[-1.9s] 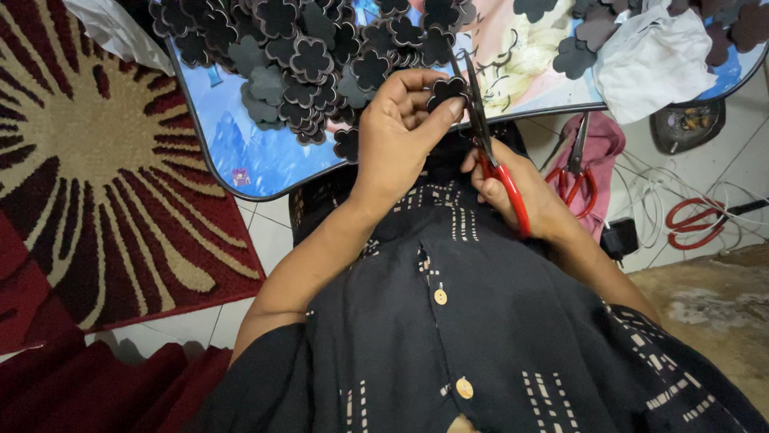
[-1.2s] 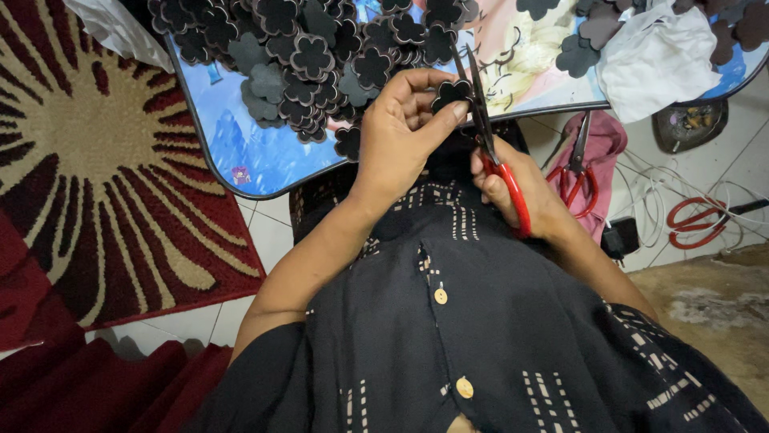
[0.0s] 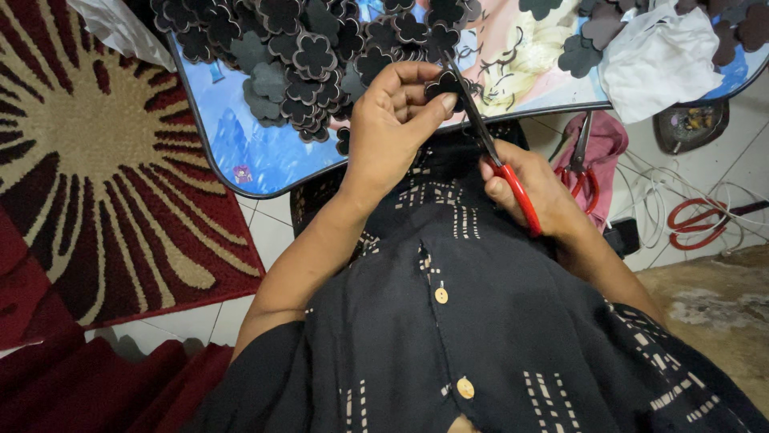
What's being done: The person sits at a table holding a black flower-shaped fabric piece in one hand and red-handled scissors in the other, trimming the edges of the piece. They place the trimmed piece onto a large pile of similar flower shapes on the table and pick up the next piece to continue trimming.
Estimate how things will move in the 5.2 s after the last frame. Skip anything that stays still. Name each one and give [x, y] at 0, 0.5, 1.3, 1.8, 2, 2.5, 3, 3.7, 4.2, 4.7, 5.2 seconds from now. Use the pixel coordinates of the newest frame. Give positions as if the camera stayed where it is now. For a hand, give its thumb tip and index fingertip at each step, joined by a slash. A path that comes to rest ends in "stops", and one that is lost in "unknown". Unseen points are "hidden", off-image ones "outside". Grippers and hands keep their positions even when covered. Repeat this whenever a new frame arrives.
red-handled scissors: [488, 142] [488, 139] [492, 140] [494, 143] [493, 142] [493, 142] [514, 128] [502, 126] [495, 131] [486, 139] [486, 138]
black fabric flower piece: [447, 90] [461, 97] [470, 112] [470, 117] [470, 117] [466, 117] [455, 112] [440, 91] [448, 85] [449, 91] [453, 95]
left hand: [448, 102]/[438, 74] [459, 105]/[452, 75] [469, 114]/[465, 99] [471, 118]/[467, 104] [472, 118]/[469, 104] [467, 119]/[465, 101] [460, 115]/[461, 89] [445, 95]/[437, 53] [439, 93]/[434, 76] [448, 99]/[438, 77] [451, 108]/[445, 83]
right hand: [484, 184]/[495, 179] [485, 185]/[476, 168] [496, 182]/[468, 163] [499, 187]/[471, 163] [495, 187]/[471, 161] [492, 186]/[485, 173] [512, 164]/[493, 158] [503, 169]/[482, 159] [499, 176]/[474, 163] [486, 185]/[467, 164] [483, 181]/[471, 162]

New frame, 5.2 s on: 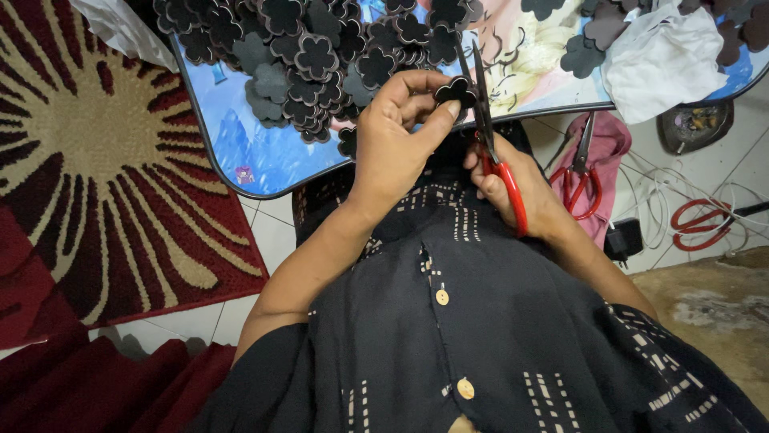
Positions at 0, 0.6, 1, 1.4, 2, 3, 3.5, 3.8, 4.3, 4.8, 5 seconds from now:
red-handled scissors: [488, 138] [489, 133] [490, 133] [490, 136] [489, 140] [489, 141] [492, 141] [493, 137] [493, 140] [501, 125] [492, 132]
black fabric flower piece: [455, 95] [456, 96] [456, 95] [455, 94] [452, 93] [453, 95] [464, 107] [467, 110] [465, 114] [460, 105] [459, 107]
left hand: [453, 108]/[447, 84] [454, 106]/[447, 84] [455, 107]/[448, 81] [453, 106]/[445, 80] [447, 104]/[441, 80] [450, 102]/[444, 83] [460, 111]/[455, 90] [467, 115]/[464, 98] [469, 118]/[463, 102] [463, 109]/[460, 92] [461, 113]/[457, 90]
right hand: [485, 182]/[473, 162] [488, 182]/[475, 164] [487, 181]/[476, 164] [489, 183]/[482, 170] [487, 186]/[488, 177] [487, 187]/[483, 177] [496, 187]/[474, 170] [495, 182]/[476, 168] [495, 187]/[476, 168] [503, 173]/[476, 159] [495, 185]/[471, 165]

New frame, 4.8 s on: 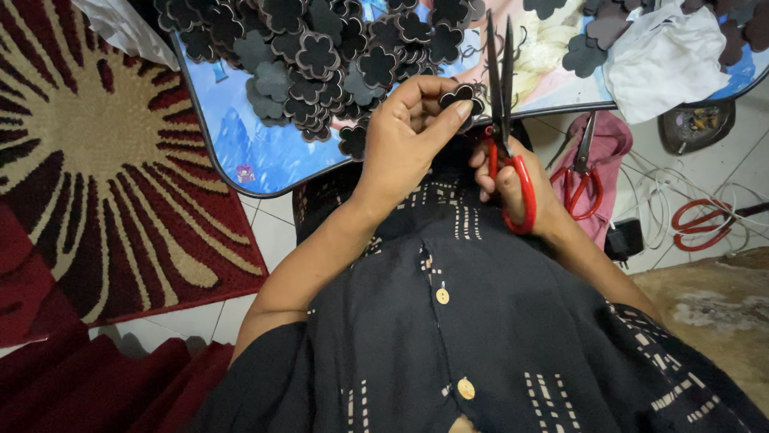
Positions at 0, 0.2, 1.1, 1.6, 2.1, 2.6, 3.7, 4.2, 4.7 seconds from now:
red-handled scissors: [502, 124] [493, 132] [490, 137] [490, 139] [504, 122] [499, 118] [507, 122] [506, 118] [518, 120]
black fabric flower piece: [461, 105] [460, 106] [461, 114] [458, 113] [436, 71] [433, 69] hidden hidden hidden
left hand: [464, 108]/[461, 91] [462, 112]/[458, 90] [464, 118]/[462, 102] [462, 116]/[461, 103] [422, 73]/[431, 50] [382, 60]/[426, 49] unknown
right hand: [504, 172]/[477, 158] [495, 184]/[472, 164] [488, 185]/[478, 168] [490, 184]/[486, 177] [505, 163]/[493, 166] [499, 159]/[490, 163] [508, 157]/[494, 161] [504, 151]/[493, 158] [520, 164]/[492, 153]

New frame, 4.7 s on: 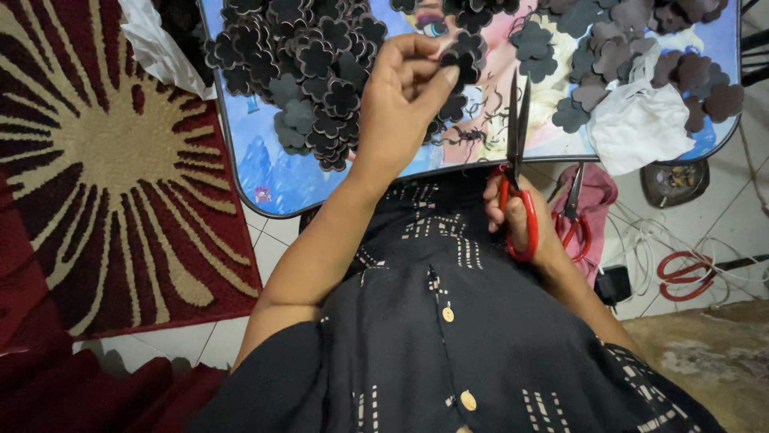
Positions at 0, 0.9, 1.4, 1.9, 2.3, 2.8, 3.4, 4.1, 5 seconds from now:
red-handled scissors: [513, 166] [492, 176] stops
black fabric flower piece: [464, 58] [462, 140] [464, 143] [463, 143] [460, 142] [458, 140] [455, 137] [457, 142] [459, 145]
left hand: [455, 74]/[440, 44] [465, 148]/[461, 126] [464, 148]/[460, 126] [465, 150]/[461, 127] [462, 149]/[460, 126] [457, 148]/[453, 119] [454, 145]/[447, 115] [458, 146]/[460, 121] [456, 144]/[450, 126]
right hand: [515, 206]/[489, 194] [488, 223]/[473, 200] [490, 220]/[478, 208] [487, 222]/[479, 206] [485, 222]/[483, 213] [486, 223]/[487, 218] [484, 223]/[490, 218] [489, 217]/[475, 200] [484, 221]/[471, 201]

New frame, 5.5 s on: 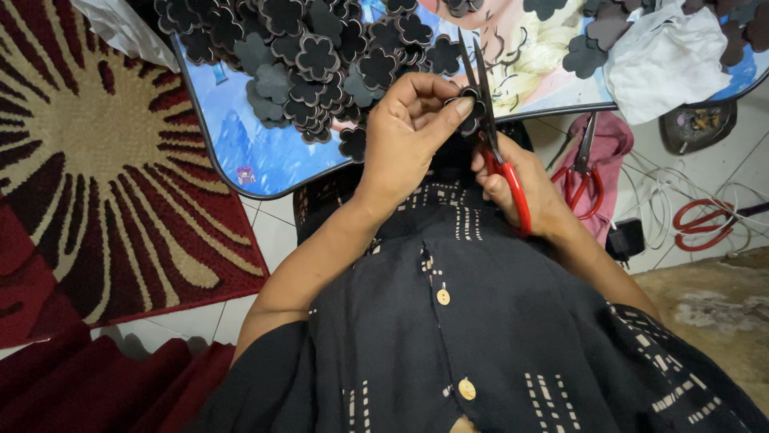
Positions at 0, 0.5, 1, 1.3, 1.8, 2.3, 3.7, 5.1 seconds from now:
black fabric flower piece: [465, 109] [466, 114] [465, 114] [462, 113] [455, 111] [450, 105] stops
left hand: [463, 107]/[453, 94] [465, 109]/[453, 97] [466, 110]/[453, 97] [463, 110]/[452, 95] [457, 110]/[448, 87] [453, 106]/[444, 80] [460, 116]/[445, 73] [456, 113]/[439, 65]
right hand: [487, 183]/[478, 166] [490, 187]/[480, 167] [490, 183]/[479, 167] [492, 185]/[486, 174] [489, 187]/[489, 179] [491, 188]/[494, 182] [491, 187]/[484, 171] [493, 190]/[492, 179]

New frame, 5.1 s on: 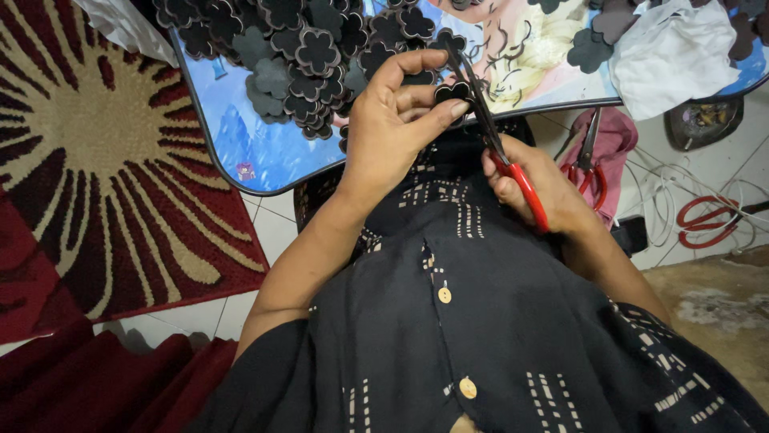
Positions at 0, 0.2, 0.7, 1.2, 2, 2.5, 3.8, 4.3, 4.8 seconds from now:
red-handled scissors: [494, 138] [493, 137] [491, 138] [490, 140] [494, 134] [494, 132] [495, 127] [490, 135] [513, 119]
black fabric flower piece: [454, 99] [453, 98] [449, 96] [447, 96] [469, 108] [472, 110] [454, 93] [453, 98] [416, 36]
left hand: [458, 108]/[441, 59] [456, 109]/[438, 57] [450, 104]/[430, 50] [447, 99]/[425, 47] [469, 110]/[459, 90] [474, 115]/[462, 96] [452, 93]/[451, 70] [446, 94]/[434, 63] [361, 55]/[374, 15]
right hand: [495, 186]/[494, 175] [492, 186]/[494, 175] [489, 189]/[499, 176] [489, 192]/[501, 179] [497, 181]/[476, 162] [501, 181]/[480, 165] [492, 174]/[478, 154] [489, 184]/[474, 161] [517, 160]/[486, 149]

